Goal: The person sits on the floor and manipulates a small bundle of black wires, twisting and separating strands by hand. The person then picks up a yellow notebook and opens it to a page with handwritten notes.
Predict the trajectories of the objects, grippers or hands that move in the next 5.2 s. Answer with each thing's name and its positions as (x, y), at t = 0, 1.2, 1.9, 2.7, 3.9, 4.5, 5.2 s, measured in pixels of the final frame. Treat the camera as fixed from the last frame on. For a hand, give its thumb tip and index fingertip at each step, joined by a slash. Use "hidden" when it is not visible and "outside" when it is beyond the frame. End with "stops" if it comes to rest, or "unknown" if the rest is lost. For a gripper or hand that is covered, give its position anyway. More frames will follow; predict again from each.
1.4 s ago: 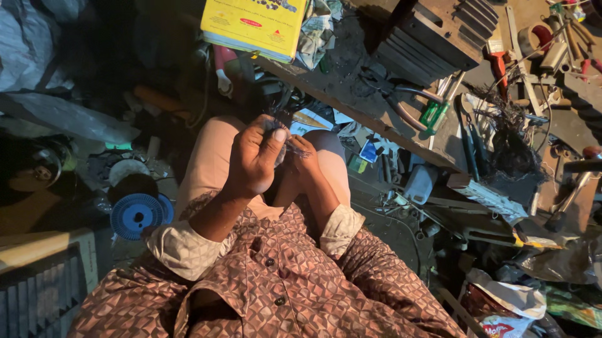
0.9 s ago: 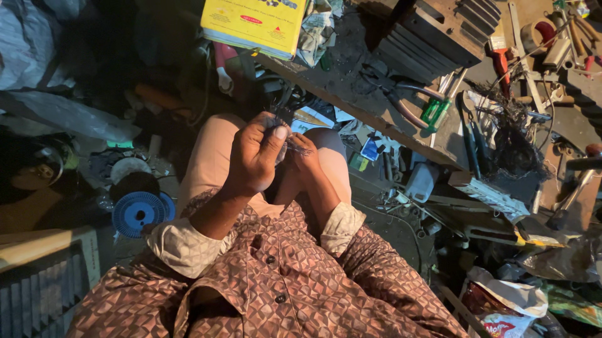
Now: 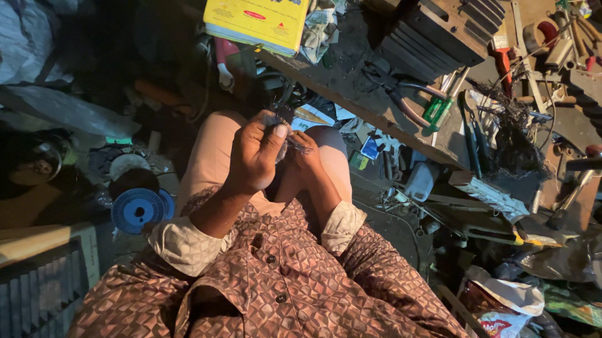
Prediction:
small bundle of black wires: (283, 122) (263, 115) (251, 134) (255, 144) (264, 142) (264, 142) (249, 134)
left hand: (282, 126)/(286, 135) (262, 121)/(268, 127) (257, 139)/(262, 147) (258, 137)/(261, 142) (267, 137)/(261, 136) (265, 137)/(263, 138) (249, 138)/(248, 135)
right hand: (286, 121)/(281, 127) (310, 133)/(299, 118) (263, 159)/(260, 151) (255, 147)/(256, 146) (259, 148)/(261, 143) (261, 149)/(262, 148) (259, 159)/(253, 149)

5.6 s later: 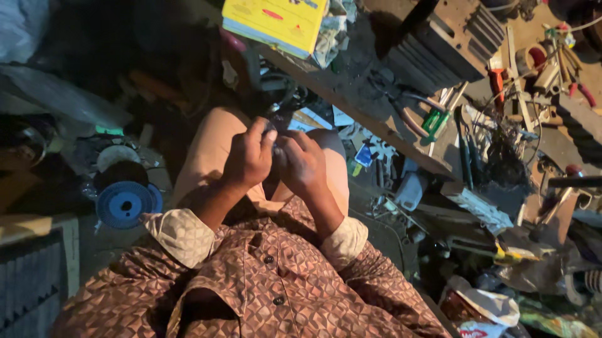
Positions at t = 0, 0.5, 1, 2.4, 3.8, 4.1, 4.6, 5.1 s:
small bundle of black wires: (275, 128) (273, 133) (276, 135) (269, 140) stops
left hand: (272, 131)/(270, 128) (271, 135)/(269, 131) (272, 137)/(270, 132) (274, 134)/(272, 139) (274, 134)/(273, 140) (274, 136)/(273, 142) stops
right hand: (280, 151)/(277, 142) (279, 155)/(275, 146) (276, 162)/(274, 151) (303, 118)/(281, 128) (298, 122)/(281, 131) (297, 123)/(282, 131) (295, 126)/(282, 133) (294, 128)/(284, 135)

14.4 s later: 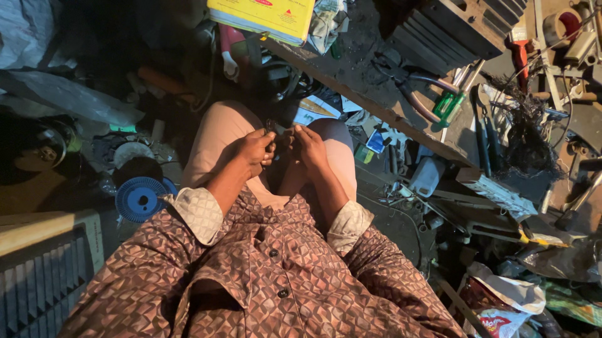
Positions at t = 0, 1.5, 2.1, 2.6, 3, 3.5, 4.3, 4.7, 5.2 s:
small bundle of black wires: (277, 129) (277, 128) (277, 128) (277, 128) (277, 128) (278, 128) (257, 112) (279, 127) (286, 139)
left hand: (278, 128)/(278, 134) (278, 128)/(276, 135) (278, 129)/(277, 136) (278, 128)/(277, 135) (278, 128)/(276, 135) (280, 126)/(279, 132) (259, 113)/(259, 113) (277, 136)/(275, 126) (284, 141)/(285, 136)
right hand: (293, 115)/(282, 122) (293, 116)/(284, 122) (293, 118)/(284, 125) (292, 117)/(282, 122) (292, 116)/(282, 122) (297, 114)/(287, 118) (276, 171)/(278, 137) (280, 166)/(282, 142) (291, 169)/(288, 160)

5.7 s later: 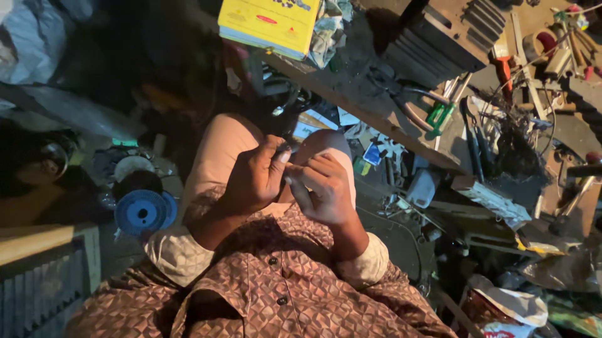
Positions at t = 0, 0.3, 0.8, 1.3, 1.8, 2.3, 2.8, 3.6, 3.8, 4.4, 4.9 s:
small bundle of black wires: (287, 150) (290, 156) (286, 159) (278, 161) (278, 151) (274, 148) (290, 168) (295, 165) stops
left hand: (287, 152)/(286, 149) (288, 155)/(289, 152) (284, 153)/(285, 148) (273, 153)/(273, 151) (275, 149)/(274, 146) (274, 146)/(273, 144) (294, 169)/(292, 165) (295, 169)/(295, 164) (296, 170)/(295, 164) (293, 166)/(291, 164) (295, 169)/(298, 163)
right hand: (291, 179)/(289, 168) (293, 185)/(294, 176) (423, 255)/(471, 227) (297, 172)/(303, 145) (286, 182)/(288, 165) (282, 191)/(279, 181) (301, 174)/(305, 165) (305, 168)/(310, 168) stops

